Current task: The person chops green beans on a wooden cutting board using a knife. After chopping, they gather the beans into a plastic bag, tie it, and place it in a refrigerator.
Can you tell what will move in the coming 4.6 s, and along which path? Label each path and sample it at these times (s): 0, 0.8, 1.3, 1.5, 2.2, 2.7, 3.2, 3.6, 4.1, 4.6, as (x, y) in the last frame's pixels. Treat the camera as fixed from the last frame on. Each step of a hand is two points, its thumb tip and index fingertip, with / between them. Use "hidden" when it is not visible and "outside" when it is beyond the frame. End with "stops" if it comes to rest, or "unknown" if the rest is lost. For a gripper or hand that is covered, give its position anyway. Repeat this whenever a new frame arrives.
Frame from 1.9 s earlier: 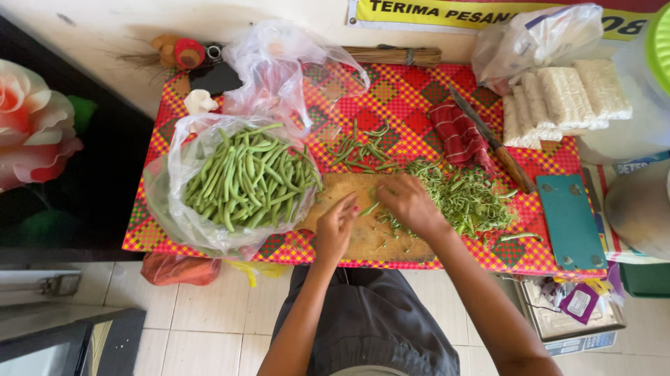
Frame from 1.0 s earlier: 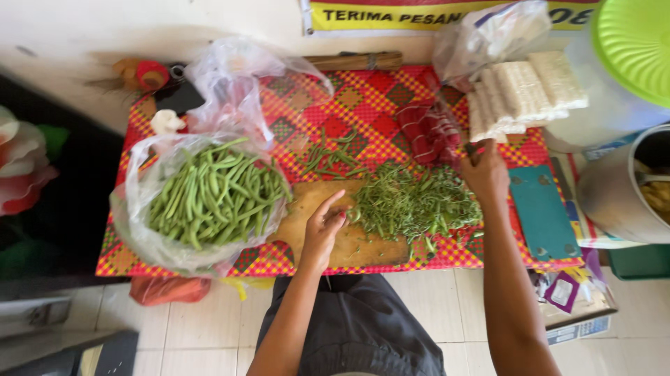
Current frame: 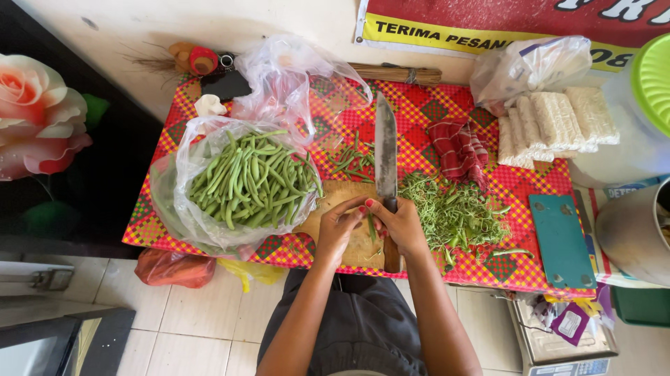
large knife with wooden handle: (387, 184) (377, 197) (385, 208) (385, 212) (397, 210) (404, 209) (411, 152) (421, 153) (412, 160) (412, 160)
single green bean: (371, 223) (351, 202) (362, 209) (355, 210) (362, 219) (329, 225) (317, 232) (329, 238) hidden hidden
left hand: (362, 211)/(365, 200) (340, 200)/(337, 191) (356, 213)/(353, 204) (343, 205)/(339, 196) (346, 219)/(347, 210) (331, 220)/(336, 207) (321, 219)/(327, 211) (337, 224)/(341, 218) (221, 148)/(209, 140) (231, 158)/(222, 140)
right hand: (371, 202)/(374, 215) (372, 215)/(376, 205) (375, 216)/(374, 219) (375, 225)/(373, 225) (387, 222)/(387, 223) (390, 217)/(389, 219) (402, 157)/(423, 131) (417, 157)/(436, 118) (386, 166)/(392, 142) (323, 162)/(322, 167)

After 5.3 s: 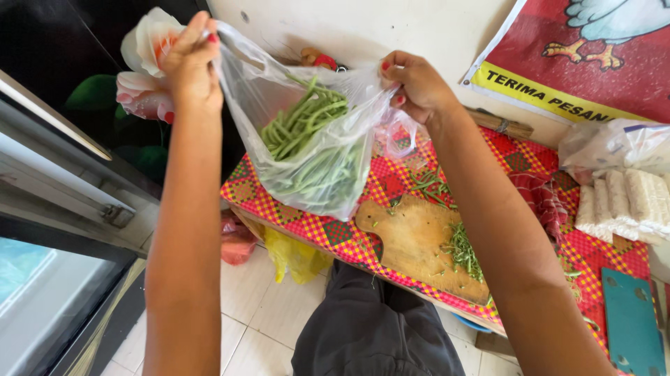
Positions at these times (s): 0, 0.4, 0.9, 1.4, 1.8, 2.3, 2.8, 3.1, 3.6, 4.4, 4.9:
clear plastic bag of green beans: (309, 141) (323, 156) (321, 132) (324, 165) (321, 147) (331, 187) (332, 178) (334, 178) (334, 185) (331, 176) (332, 183)
left hand: (216, 40)/(203, 10) (236, 132)/(240, 121) (203, 28)/(221, 59) (258, 121)/(261, 115) (214, 77)/(222, 73) (338, 106)/(334, 105) (357, 184)/(326, 137) (347, 162)/(329, 133) (336, 164)/(338, 152) (335, 162)/(333, 156) (325, 181)/(330, 167)
right hand: (385, 73)/(386, 72) (413, 121)/(411, 121) (422, 61)/(419, 69) (381, 156)/(381, 130) (419, 93)/(418, 108) (328, 127)/(324, 122) (312, 140)/(310, 120) (294, 163)/(289, 143) (300, 159)/(315, 134) (343, 160)/(346, 160) (389, 184)/(388, 186)

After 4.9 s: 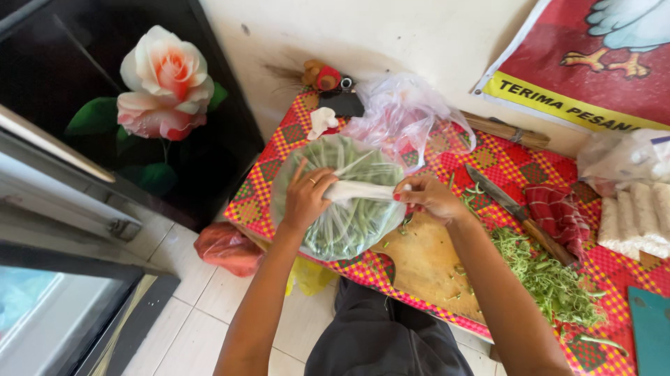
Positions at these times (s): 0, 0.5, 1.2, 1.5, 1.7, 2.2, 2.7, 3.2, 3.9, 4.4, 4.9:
clear plastic bag of green beans: (339, 197) (349, 203) (356, 194) (355, 198) (352, 196) (345, 196) (341, 200) (341, 200) (337, 201) (336, 205) (338, 207)
left hand: (331, 194)/(336, 181) (352, 211)/(353, 199) (375, 190)/(372, 181) (366, 189)/(363, 186) (356, 185)/(353, 184) (344, 191)/(338, 188) (336, 199)/(338, 189) (336, 202)/(333, 193) (336, 206)/(336, 197) (328, 211)/(327, 205) (332, 216)/(326, 204)
right hand: (398, 196)/(397, 197) (348, 151)/(345, 146) (313, 182)/(302, 168) (349, 206)/(346, 199) (343, 210)/(347, 201) (344, 224)/(347, 208) (356, 196)/(351, 191) (355, 229)/(350, 220) (342, 226)/(341, 218) (349, 204)/(343, 199) (336, 203)/(334, 202)

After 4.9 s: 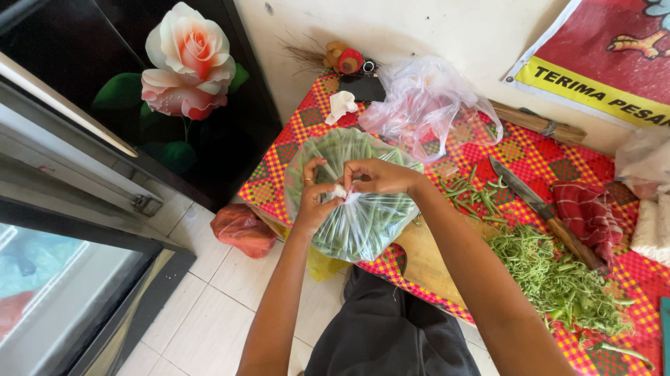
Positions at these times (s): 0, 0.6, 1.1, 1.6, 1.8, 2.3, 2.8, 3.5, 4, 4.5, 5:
clear plastic bag of green beans: (353, 194) (353, 196) (351, 191) (352, 191) (352, 191) (353, 191) (352, 190) (348, 190) (342, 189) (345, 188) (352, 214)
left hand: (346, 203)/(341, 191) (341, 203)/(335, 190) (334, 179)/(329, 175) (334, 180)/(328, 181) (335, 179)/(329, 181) (334, 185)/(333, 177) (337, 190)/(333, 176) (329, 187)/(322, 181) (324, 176)/(317, 173) (320, 192)/(321, 177) (321, 236)/(324, 228)
right hand: (351, 190)/(349, 189) (348, 193)/(345, 191) (364, 198)/(349, 189) (358, 206)/(346, 198) (353, 209)/(346, 196) (339, 187)/(348, 177) (342, 183)/(350, 172) (349, 190)/(344, 177) (333, 192)/(334, 172) (333, 176)/(338, 168) (338, 232)/(335, 203)

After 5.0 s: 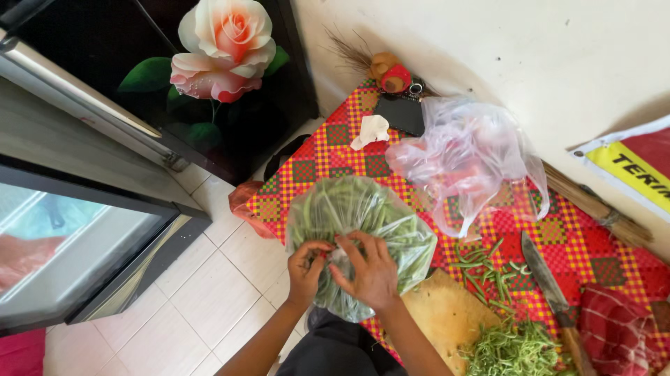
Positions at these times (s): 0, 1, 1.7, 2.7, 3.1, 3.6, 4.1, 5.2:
clear plastic bag of green beans: (358, 243) (375, 242) (207, 258) (140, 339) outside outside outside outside
black-framed glass refrigerator door: (63, 240) (63, 240) (63, 240) outside outside outside (88, 155) (218, 187)
left hand: (324, 253)/(328, 246) (229, 315)/(227, 305) (191, 296)/(157, 280) outside outside outside outside outside
right hand: (338, 263)/(340, 235) (377, 232)/(378, 230) (209, 293)/(215, 292) (139, 370)/outside outside outside outside outside

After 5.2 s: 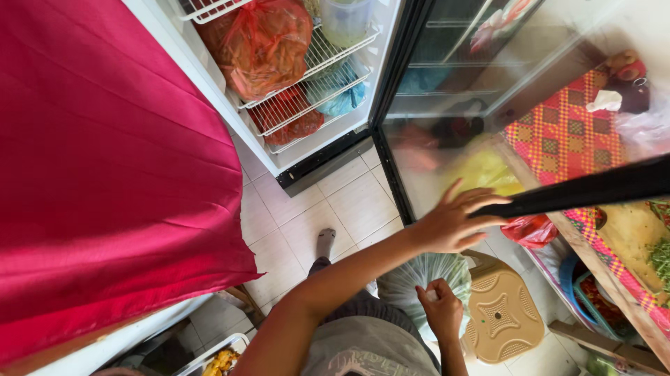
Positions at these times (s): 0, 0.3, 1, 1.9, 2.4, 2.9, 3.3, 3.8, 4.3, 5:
clear plastic bag of green beans: (427, 284) (398, 258) (333, 155) (346, 142) (334, 142) (342, 136) (343, 139) (340, 137) (342, 131) hidden
black-framed glass refrigerator door: (523, 110) (452, 150) stops
left hand: (483, 239)/(505, 224) (359, 210)/(346, 202) (326, 189)/(317, 200) (333, 158)/(335, 154) (324, 156)/(300, 152) (349, 163)/(335, 150) (342, 152)/(346, 141) (352, 147)/(355, 134) (344, 129)/(341, 112) (352, 210)/(337, 192)
right hand: (419, 289)/(431, 294) (402, 261)/(414, 262) (332, 169)/(334, 164) (358, 160)/(373, 146) (330, 173)/(335, 161) (366, 144)/(360, 134) (348, 165)/(361, 136) (357, 135)/(358, 113) (343, 111)/(344, 101) (366, 186)/(369, 169)

